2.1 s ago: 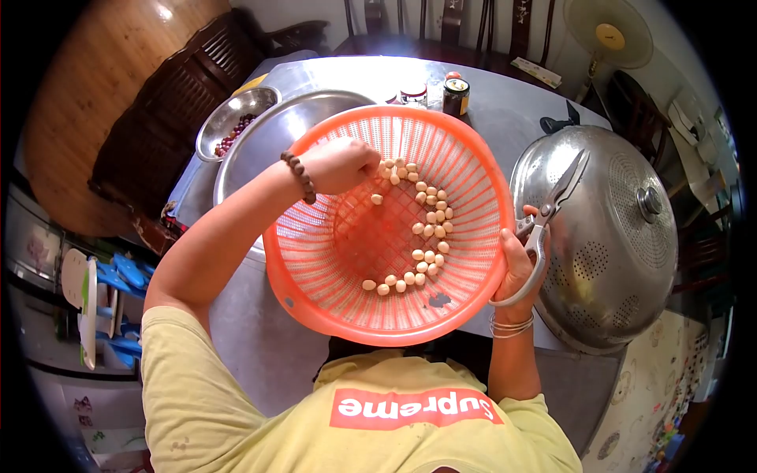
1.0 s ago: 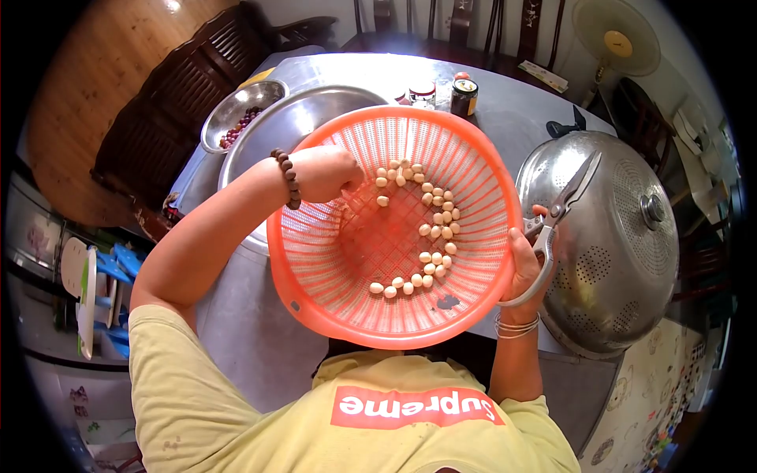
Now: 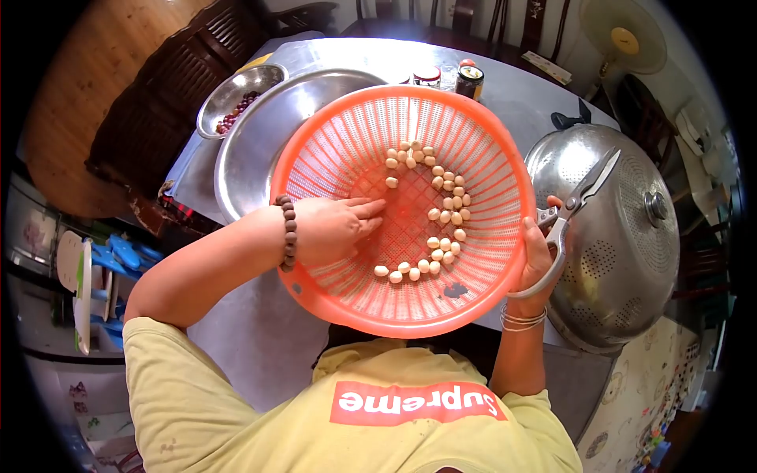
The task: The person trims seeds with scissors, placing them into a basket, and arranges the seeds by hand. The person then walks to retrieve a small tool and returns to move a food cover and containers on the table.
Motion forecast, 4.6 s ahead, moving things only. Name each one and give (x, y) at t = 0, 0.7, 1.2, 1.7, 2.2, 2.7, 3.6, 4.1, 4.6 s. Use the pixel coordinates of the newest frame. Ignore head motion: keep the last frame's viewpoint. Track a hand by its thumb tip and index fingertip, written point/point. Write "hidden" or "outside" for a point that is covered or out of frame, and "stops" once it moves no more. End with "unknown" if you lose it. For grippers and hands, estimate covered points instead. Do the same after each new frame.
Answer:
left hand: (349, 239)/(378, 216) (334, 239)/(332, 210) (323, 211)/(327, 206) (326, 213)/(330, 211) (255, 147)/(244, 149) (284, 148)/(290, 105) (379, 256)/(381, 246) (349, 208)/(349, 201) (355, 235)/(350, 216)

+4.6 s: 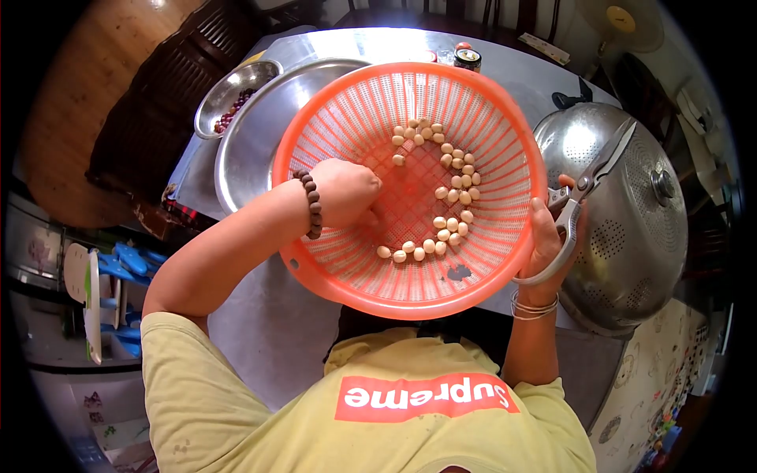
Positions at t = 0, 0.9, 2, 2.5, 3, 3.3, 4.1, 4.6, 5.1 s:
left hand: (361, 221)/(356, 202) (344, 176)/(338, 175) (348, 194)/(345, 188) (246, 137)/(240, 134) (269, 120)/(270, 118) (333, 205)/(336, 187) (338, 190)/(338, 188) (338, 196)/(340, 198) (346, 154)/(344, 152)

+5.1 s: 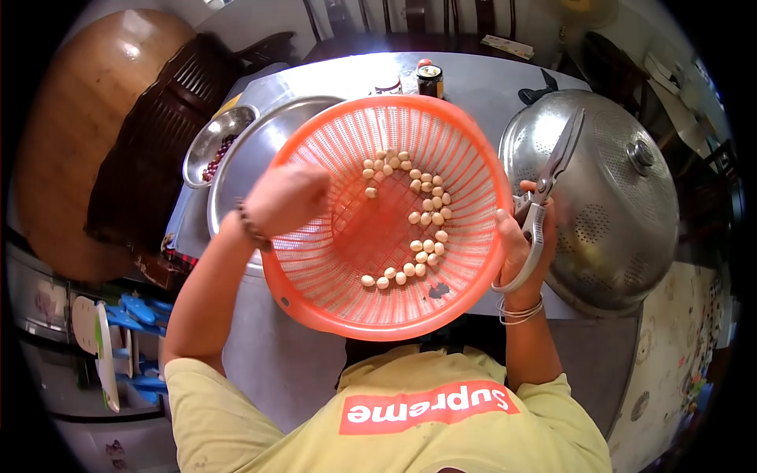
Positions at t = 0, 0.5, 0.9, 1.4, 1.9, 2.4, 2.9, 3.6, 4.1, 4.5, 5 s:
orange plastic colander basket: (387, 218) (438, 239) (456, 257) (465, 254) (446, 249) stops
grey-handled kitchen scissors: (541, 196) (580, 226) (583, 253) (580, 258) (556, 246) (556, 250) (559, 268) (549, 274) stops
pale peeled lotus seed: hidden hidden hidden hidden hidden hidden hidden hidden (451, 257) (425, 253) hidden
left hand: (316, 195)/(313, 194) (229, 236)/(227, 242) (257, 264)/(251, 266) (257, 225)/(252, 226) (258, 218)/(258, 212) (265, 213)/(261, 208) (408, 262)/(415, 250) (444, 276)/(448, 272) (449, 266)/(450, 256) (420, 262)/(427, 250) (437, 283)/(441, 270)
right hand: (502, 212)/(521, 187) (548, 245)/(560, 220) (554, 267)/(564, 246) (550, 268)/(563, 251) (531, 255)/(544, 239) (539, 250)/(551, 239) (543, 273)/(555, 263) (532, 283)/(552, 269) (526, 288)/(542, 268) (523, 279)/(534, 260) (507, 288)/(530, 265)

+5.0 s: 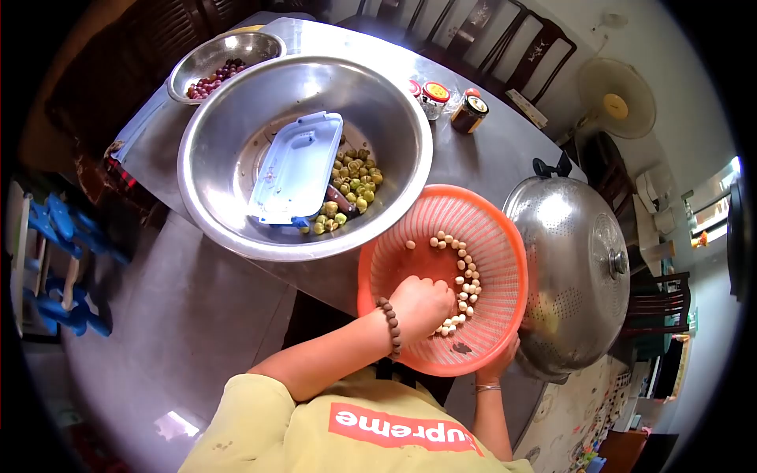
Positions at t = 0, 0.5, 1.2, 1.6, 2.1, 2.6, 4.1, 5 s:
left hand: (431, 315)/(439, 303) (450, 395)/(467, 391) (447, 446)/(455, 442) (388, 393)/(395, 389) (368, 372)/(376, 366) (372, 293)/(369, 261) (344, 312)/(336, 284) (600, 379)/(614, 366)
right hand: (478, 333)/(504, 319) (487, 329)/(508, 318) (497, 334)/(503, 331) (494, 334)/(503, 330) (494, 335)/(502, 331) (493, 333)/(502, 326) (505, 351)/(510, 335) (608, 402)/(619, 390)

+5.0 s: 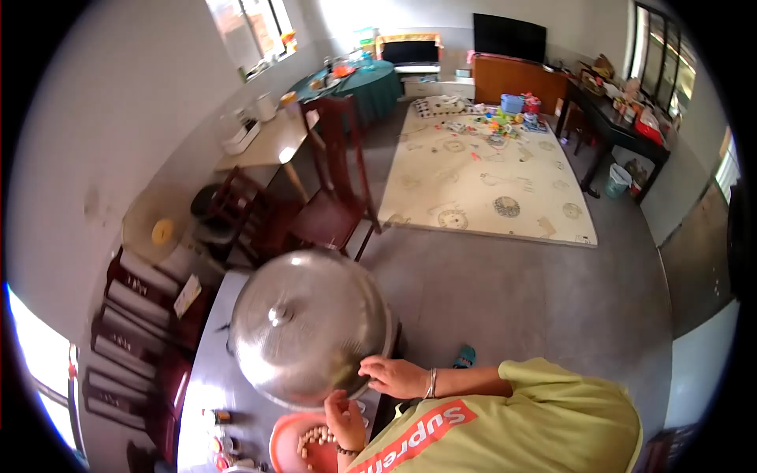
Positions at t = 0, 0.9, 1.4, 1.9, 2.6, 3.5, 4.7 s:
left hand: (351, 405)/(340, 394) (563, 217)/(566, 206) (603, 191)/(605, 190) (638, 195)/(640, 193) (654, 174)/(650, 169) (671, 165)/(668, 161) (646, 128)/(643, 125)
right hand: (372, 387)/(362, 375) (567, 213)/(565, 209) (606, 188)/(605, 187) (644, 185)/(642, 188) (657, 169)/(657, 170) (669, 158)/(667, 162) (664, 109)/(663, 109)

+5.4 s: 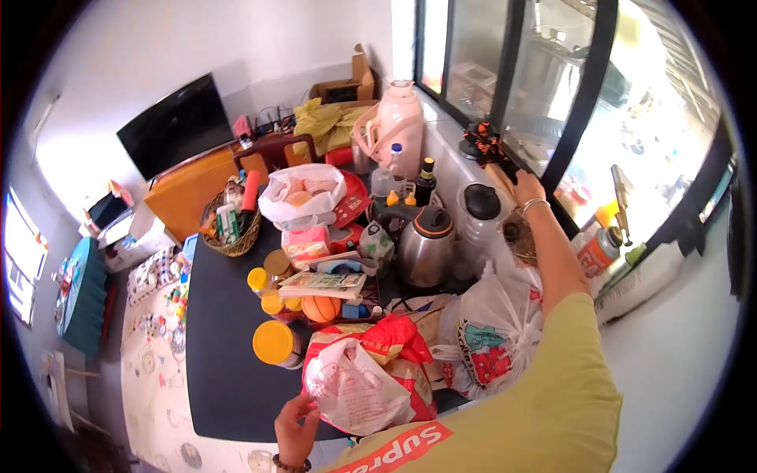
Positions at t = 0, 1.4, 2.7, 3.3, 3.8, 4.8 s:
right hand: (516, 183)/(520, 177) outside unknown

